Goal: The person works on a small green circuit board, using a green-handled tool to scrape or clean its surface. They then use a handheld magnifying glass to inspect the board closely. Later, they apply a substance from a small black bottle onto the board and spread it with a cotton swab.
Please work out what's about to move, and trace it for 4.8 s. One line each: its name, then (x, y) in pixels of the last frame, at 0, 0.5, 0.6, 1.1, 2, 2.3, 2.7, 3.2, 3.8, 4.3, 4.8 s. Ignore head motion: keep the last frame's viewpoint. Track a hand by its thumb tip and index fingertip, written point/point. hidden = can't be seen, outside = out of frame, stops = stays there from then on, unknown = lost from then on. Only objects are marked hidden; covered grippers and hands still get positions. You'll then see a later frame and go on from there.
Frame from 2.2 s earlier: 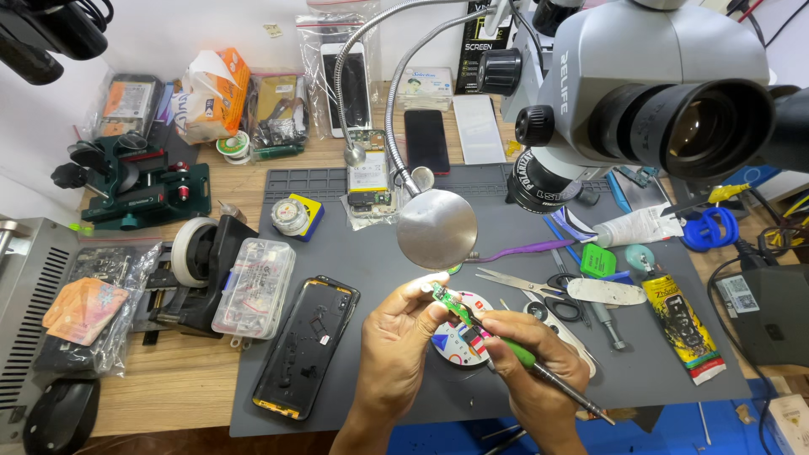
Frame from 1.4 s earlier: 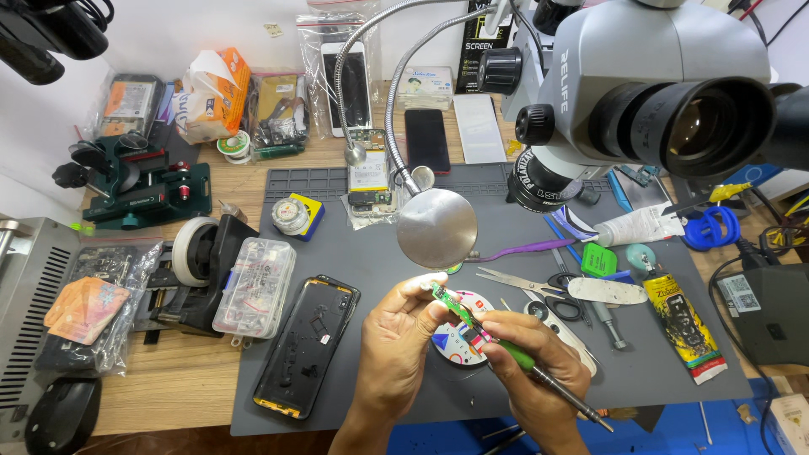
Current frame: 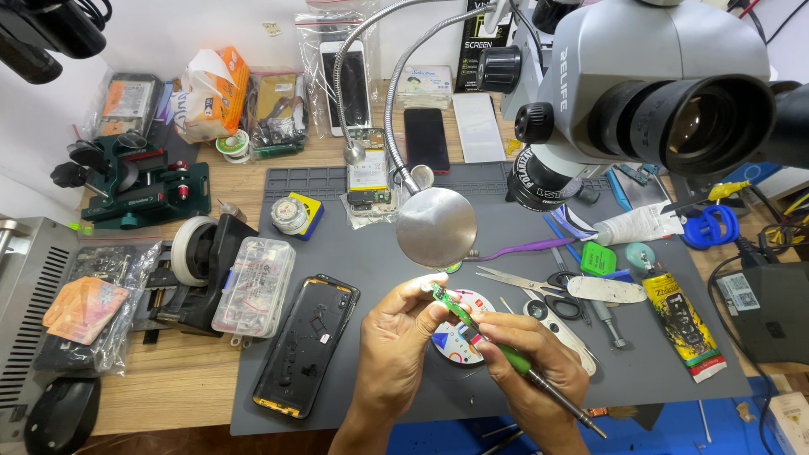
small green circuit board: (454, 306) (453, 306) (454, 306) (453, 307) (453, 310) (453, 310) (431, 281) (445, 280) (447, 284) stops
green-handled scraping tool: (526, 368) (531, 363) (532, 363) (535, 363) (526, 373) (534, 365) (549, 353) (521, 358) stops
left hand: (445, 306)/(445, 280) (444, 307)/(447, 280) (444, 307)/(446, 280) (445, 307)/(445, 284) (446, 309)/(444, 286) (446, 310)/(447, 284) (426, 294)/(413, 277) (445, 300)/(423, 285) (443, 302)/(424, 292) (450, 305)/(428, 292) (450, 304)/(430, 291)
right hand: (481, 345)/(484, 333) (488, 343)/(491, 330) (488, 343)/(491, 328) (493, 346)/(494, 329) (484, 350)/(484, 338) (489, 344)/(491, 333) (514, 338)/(513, 310) (486, 336)/(483, 314) (489, 329)/(485, 313) stops

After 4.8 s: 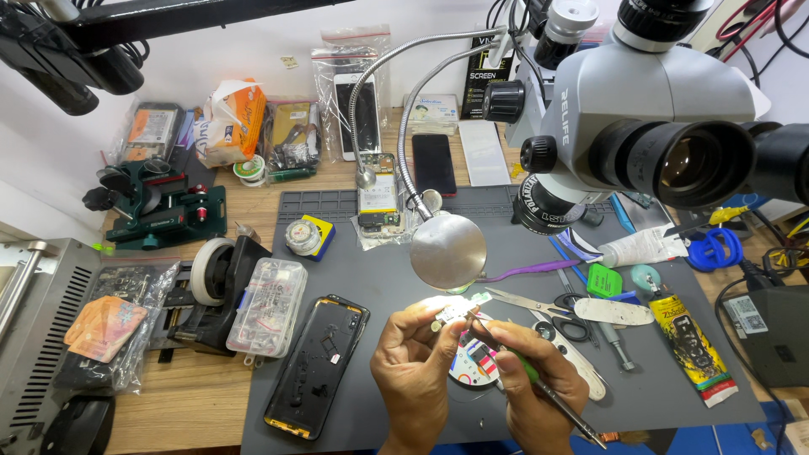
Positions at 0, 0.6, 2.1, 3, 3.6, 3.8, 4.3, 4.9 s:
green-handled scraping tool: (535, 379) (534, 380) (553, 380) (549, 383) (549, 383) (549, 384) (546, 381) (550, 375)
left hand: (460, 327)/(440, 313) (459, 329)/(439, 315) (453, 319)/(457, 298) (456, 320)/(459, 303) (456, 322)/(458, 306) (455, 321)/(457, 305) (457, 323)/(455, 299) (457, 322)/(459, 290)

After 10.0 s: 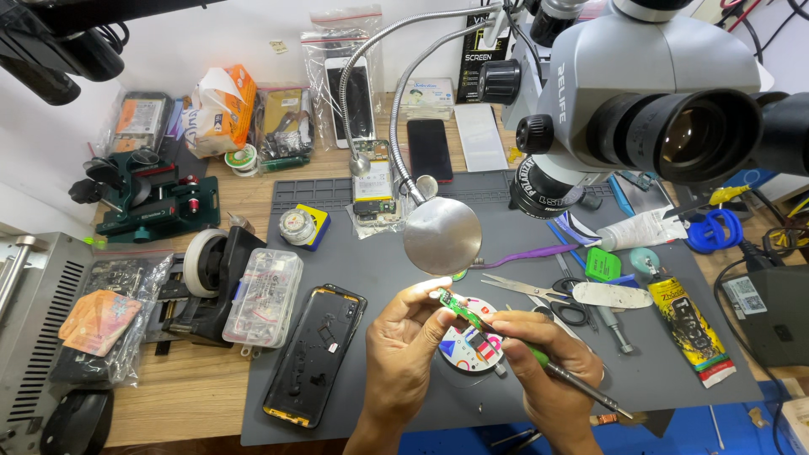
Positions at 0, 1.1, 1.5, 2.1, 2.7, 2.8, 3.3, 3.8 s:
green-handled scraping tool: (546, 361) (550, 357) (552, 349) (541, 368) (558, 360) (551, 355) (524, 364) (574, 351)
left hand: (451, 313)/(449, 284) (453, 315)/(453, 286) (451, 315)/(453, 287) (451, 315)/(444, 293) (454, 313)/(444, 290) (453, 313)/(441, 290) (460, 318)/(446, 297) (455, 333)/(444, 312)
right hand: (506, 341)/(499, 330) (511, 328)/(503, 323) (526, 330)/(509, 324) (517, 361)/(500, 325) (524, 341)/(519, 321) (506, 331)/(510, 309) (492, 333)/(477, 330) (558, 339)/(571, 366)

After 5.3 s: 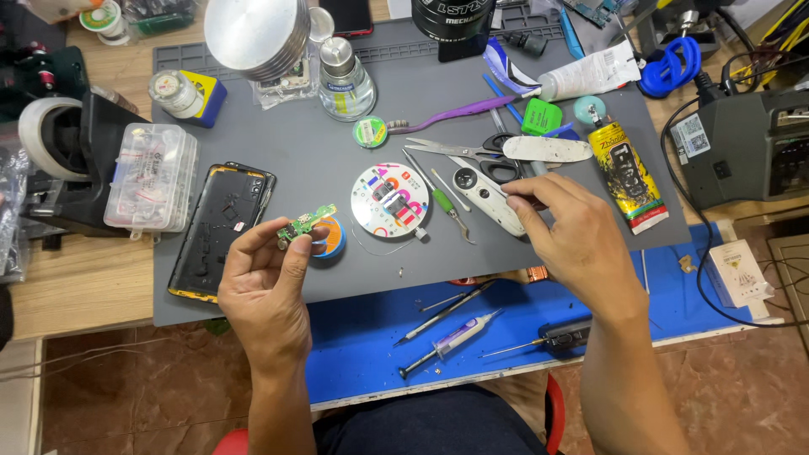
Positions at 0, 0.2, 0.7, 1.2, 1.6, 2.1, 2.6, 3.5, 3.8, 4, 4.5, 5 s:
small green circuit board: (305, 224) (296, 224) (353, 169) (345, 152) (337, 156) (342, 158) (348, 139) stops
white handheld magnifier: (490, 201) (490, 201) (497, 169) (379, 198) (377, 194) (385, 195) (381, 173) (381, 181) stops
left hand: (305, 238)/(286, 223) (295, 238)/(275, 223) (348, 186)/(336, 164) (338, 176)/(328, 151) (332, 179)/(321, 154) (334, 178)/(325, 158) (344, 158)/(331, 139) stops
right hand: (513, 202)/(506, 189) (553, 185)/(550, 169) (481, 191)/(509, 159) (371, 231)/(405, 187) (374, 228)/(402, 183) (383, 227)/(409, 183) (373, 197)/(401, 159) (377, 208)/(403, 169) stops

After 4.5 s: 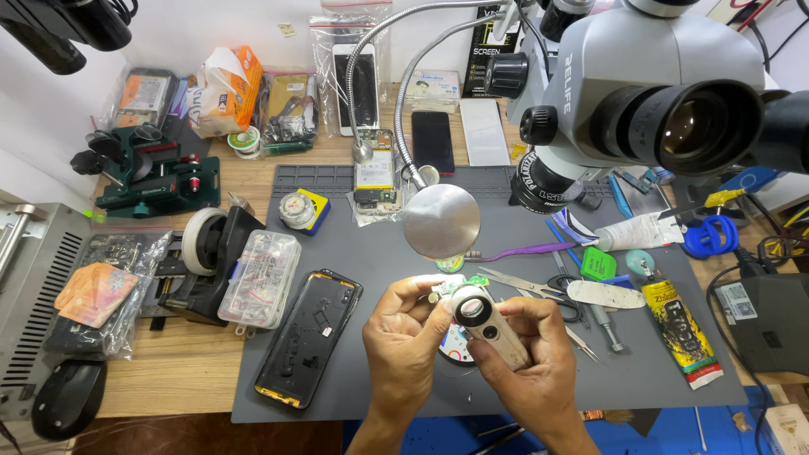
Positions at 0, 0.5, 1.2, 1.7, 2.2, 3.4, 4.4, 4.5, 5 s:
small green circuit board: (458, 286) (458, 286) (459, 288) (460, 289) (460, 296) (453, 301) stops

